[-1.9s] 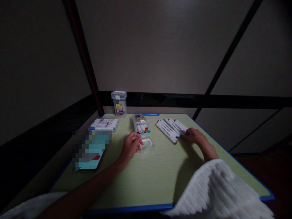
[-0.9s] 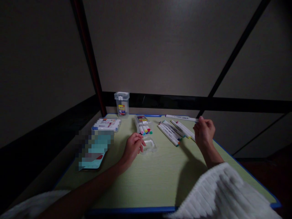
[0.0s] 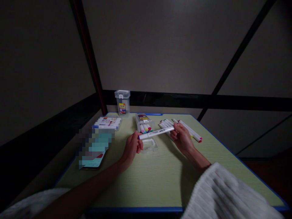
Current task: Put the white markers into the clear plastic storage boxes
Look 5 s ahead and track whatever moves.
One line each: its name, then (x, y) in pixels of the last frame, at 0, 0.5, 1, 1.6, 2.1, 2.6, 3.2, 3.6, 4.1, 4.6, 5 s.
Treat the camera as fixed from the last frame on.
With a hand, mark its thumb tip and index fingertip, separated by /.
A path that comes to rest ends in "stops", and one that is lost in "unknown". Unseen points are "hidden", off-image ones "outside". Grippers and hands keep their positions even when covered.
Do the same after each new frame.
left hand: (139, 131)/(143, 137) (140, 134)/(142, 137) (140, 133)/(142, 136) (141, 134)/(141, 134) (139, 132)/(140, 137) (138, 131)/(137, 139) (137, 131)/(138, 138) (138, 131)/(140, 137) (140, 131)/(141, 135) (141, 132)/(142, 135) (139, 131)/(139, 138)
right hand: (173, 123)/(177, 130) (170, 125)/(173, 130) (169, 126)/(172, 131) (168, 127)/(170, 132) (167, 127)/(167, 129) (167, 127)/(164, 127) (166, 127)/(168, 133) (167, 126)/(169, 133) (168, 126)/(172, 137) (169, 125)/(171, 135) (167, 127)/(167, 131)

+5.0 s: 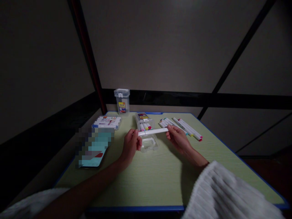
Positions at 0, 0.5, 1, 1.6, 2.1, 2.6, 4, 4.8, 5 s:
left hand: (139, 130)/(139, 137) (136, 129)/(137, 140) (135, 129)/(137, 141) (140, 130)/(140, 135) (145, 135)/(143, 135) (140, 131)/(138, 136) (140, 131)/(144, 132) (143, 133)/(144, 137) (141, 131)/(141, 137)
right hand: (168, 126)/(167, 130) (168, 126)/(165, 124) (168, 125)/(168, 130) (169, 124)/(171, 133) (170, 124)/(173, 132) (168, 125)/(170, 131) (170, 125)/(171, 129) (167, 127)/(170, 133) (167, 127)/(169, 133)

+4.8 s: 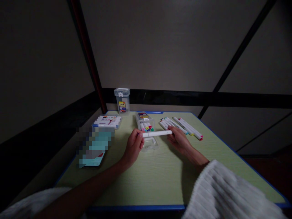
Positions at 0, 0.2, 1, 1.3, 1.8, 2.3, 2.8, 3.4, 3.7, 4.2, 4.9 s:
white marker with purple ends: (156, 133) (155, 133) (152, 132) (150, 132) (149, 133) (151, 133) (153, 132) stops
left hand: (144, 133)/(144, 136) (141, 130)/(141, 136) (139, 129)/(141, 133) (138, 130)/(142, 132) (135, 129)/(138, 134) (139, 130)/(140, 133) (141, 131)/(140, 131) (146, 138)/(144, 137) (148, 139)/(147, 138) (142, 132)/(141, 136) (140, 132)/(138, 136)
right hand: (168, 126)/(170, 132) (167, 127)/(170, 132) (166, 127)/(167, 131) (165, 129)/(167, 129) (164, 130)/(164, 129) (166, 128)/(167, 129) (166, 128)/(168, 130) (167, 128)/(169, 130) (166, 127)/(169, 131) (165, 129)/(168, 129) (164, 133)/(167, 129)

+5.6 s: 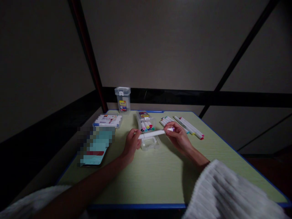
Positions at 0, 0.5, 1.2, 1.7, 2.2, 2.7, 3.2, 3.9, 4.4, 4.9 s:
white marker with purple ends: (155, 133) (155, 132) (153, 133) (154, 134) (154, 130) (156, 131) (158, 132) (159, 133) (165, 126) (162, 124)
left hand: (141, 131)/(140, 134) (142, 130)/(140, 131) (145, 134)/(142, 131) (147, 137)/(145, 132) (145, 135)/(142, 132) (145, 133)/(143, 133) (142, 130)/(143, 137) (143, 131)/(146, 130) stops
right hand: (165, 130)/(167, 126) (166, 129)/(167, 125) (166, 128)/(167, 127) (167, 126)/(167, 129) (171, 123)/(168, 125) (174, 121)/(169, 125) (176, 121)/(170, 125) (177, 122)/(171, 124) (186, 118)/(181, 122) (180, 123)/(175, 121)

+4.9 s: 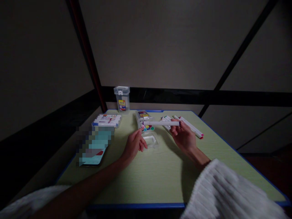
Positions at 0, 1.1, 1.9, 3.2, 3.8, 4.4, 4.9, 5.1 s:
white marker with purple ends: (161, 123) (154, 126) (149, 122) (149, 122) (149, 125) hidden hidden hidden
clear plastic storage box with hinged lid: (145, 120) (145, 120) (145, 120) (145, 121) (147, 122) (148, 125) stops
left hand: (143, 131)/(145, 128) (144, 130)/(147, 129) (144, 131)/(147, 130) (146, 140)/(145, 146) (149, 139)/(148, 139) (150, 143)/(149, 136) stops
right hand: (180, 122)/(174, 121) (160, 133)/(162, 131) (158, 134)/(157, 133) (156, 144)/(160, 145) (158, 138)/(160, 138) (157, 143)/(157, 136) (157, 141)/(157, 127) (157, 139)/(157, 124)

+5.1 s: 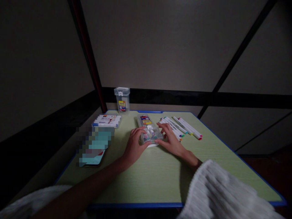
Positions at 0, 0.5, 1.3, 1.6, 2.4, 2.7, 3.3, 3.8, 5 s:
left hand: (149, 142)/(147, 135) (147, 140)/(145, 132) (147, 140)/(145, 131) (147, 140)/(145, 131) (148, 140)/(145, 129) (148, 140)/(145, 129) (148, 140)/(147, 128) (149, 140)/(153, 134) (149, 140)/(152, 135)
right hand: (155, 140)/(156, 125) (156, 138)/(155, 130) (156, 139)/(154, 133) (156, 139)/(154, 133) (156, 139)/(154, 133) (156, 139)/(154, 133) (156, 139)/(153, 132) (157, 140)/(152, 132) (156, 142)/(158, 132)

